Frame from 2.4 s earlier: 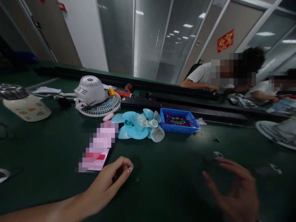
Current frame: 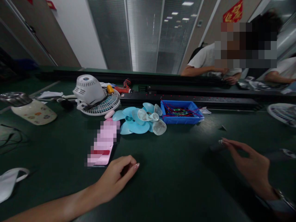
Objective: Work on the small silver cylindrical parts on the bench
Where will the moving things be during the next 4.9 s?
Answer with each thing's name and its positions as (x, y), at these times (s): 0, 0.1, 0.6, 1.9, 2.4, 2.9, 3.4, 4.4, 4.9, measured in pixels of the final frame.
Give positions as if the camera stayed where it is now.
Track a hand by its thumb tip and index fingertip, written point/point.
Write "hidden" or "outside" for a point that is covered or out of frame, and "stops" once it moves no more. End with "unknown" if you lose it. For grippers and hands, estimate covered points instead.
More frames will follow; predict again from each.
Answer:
small silver cylinder: (217, 146) (217, 146) (217, 146) (159, 210) (184, 178) (248, 168) (264, 188) (264, 188) (263, 178)
tiny metal washer: (221, 141) (220, 141) hidden hidden hidden (139, 191) hidden hidden hidden
left hand: (137, 166)/(135, 172) (137, 166)/(136, 171) (141, 170)/(140, 168) (149, 214)/(149, 196) (142, 198)/(142, 179) (129, 185)/(131, 170) (130, 188)/(133, 174) (132, 192)/(134, 176) (132, 194)/(134, 177)
right hand: (227, 145)/(225, 140) (226, 144)/(224, 139) (218, 147)/(217, 136) outside/(153, 199) (178, 185)/(177, 169) (234, 162)/(254, 157) outside/(129, 212) (256, 165)/(244, 152) (242, 161)/(247, 151)

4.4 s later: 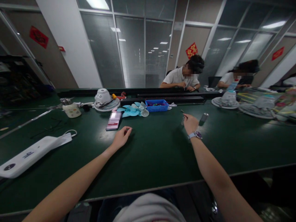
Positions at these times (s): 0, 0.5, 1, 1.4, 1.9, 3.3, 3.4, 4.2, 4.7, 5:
small silver cylinder: (184, 121) (186, 119) (146, 132) (141, 136) (157, 124) (182, 121) stops
left hand: (131, 130)/(132, 130) (131, 130)/(132, 130) (138, 133)/(139, 129) (140, 132)/(141, 132) (135, 135)/(135, 134) (130, 129)/(132, 131) stops
right hand: (185, 117)/(183, 114) (183, 118)/(186, 115) (143, 136)/(143, 131) (137, 142)/(138, 137) (154, 127)/(155, 123) (167, 120)/(162, 118) (183, 115)/(179, 113) (185, 117)/(183, 115) (184, 118)/(184, 117) (180, 121)/(185, 118)

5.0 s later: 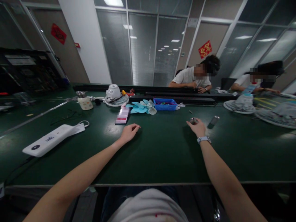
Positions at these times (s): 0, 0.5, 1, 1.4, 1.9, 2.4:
small silver cylinder: (192, 121) (150, 131) (148, 134) (159, 125) (197, 123) (198, 123)
left hand: (139, 126)/(140, 128) (147, 131)/(149, 127) (146, 126)/(146, 126) (145, 133)/(145, 131) (142, 127)/(143, 127) (139, 125)/(139, 125)
right hand: (188, 121)/(194, 119) (146, 136)/(147, 130) (144, 140)/(146, 133) (156, 129)/(158, 124) (193, 122)/(199, 120) (142, 138)/(140, 134)

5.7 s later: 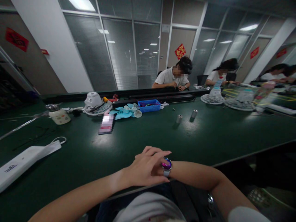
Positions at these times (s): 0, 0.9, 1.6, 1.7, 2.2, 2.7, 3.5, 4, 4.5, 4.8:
small silver cylinder: (179, 118) (179, 118) (179, 118) (179, 118) (179, 118) (180, 118) (138, 138) (136, 139) (157, 120) (175, 119)
left hand: (168, 185)/(170, 151) (153, 159)/(152, 139) (125, 135)/(127, 139) (124, 135)/(126, 139) (121, 131)/(121, 138) (122, 130)/(122, 138) (135, 138)/(136, 135) (129, 133)/(130, 133) (129, 137)/(130, 135) (126, 134)/(127, 133)

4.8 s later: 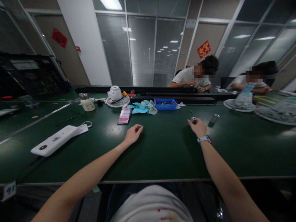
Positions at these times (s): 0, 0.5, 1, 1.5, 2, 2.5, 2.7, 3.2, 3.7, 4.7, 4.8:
left hand: (142, 128)/(143, 127) (140, 127)/(141, 126) (140, 128)/(141, 127) (141, 129)/(143, 128) (141, 129)/(143, 128) (142, 129)/(143, 127) (154, 137)/(153, 132) (174, 168)/(169, 160) (162, 147)/(158, 144) (138, 125)/(138, 130) (138, 125)/(139, 130)
right hand: (189, 120)/(193, 120) (157, 130)/(155, 123) (159, 129)/(151, 128) (192, 117)/(189, 115) (193, 117)/(189, 114) (191, 116)/(188, 113) (160, 129)/(158, 129) (148, 140)/(147, 140) stops

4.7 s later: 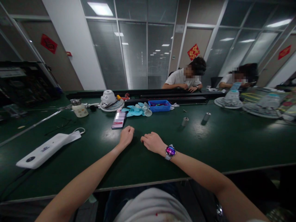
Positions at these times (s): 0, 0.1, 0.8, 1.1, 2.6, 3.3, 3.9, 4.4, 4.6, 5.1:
small silver cylinder: (185, 121) (185, 121) (186, 120) (185, 121) (177, 122) stops
tiny metal washer: hidden hidden hidden hidden hidden (140, 130) (180, 116) (178, 117) (177, 118) (176, 119)
left hand: (132, 128)/(133, 133) (132, 128)/(133, 133) (133, 127)/(132, 134) (138, 128)/(137, 135) (141, 131)/(142, 130) (137, 125)/(138, 126) stops
right hand: (144, 142)/(142, 142) (143, 142)/(142, 142) (182, 122)/(187, 116) (180, 121)/(183, 119) (174, 123)/(177, 120) (141, 131)/(139, 131) (180, 117)/(182, 117) (178, 118)/(180, 118) (177, 118)/(179, 119) (176, 120)/(178, 120)

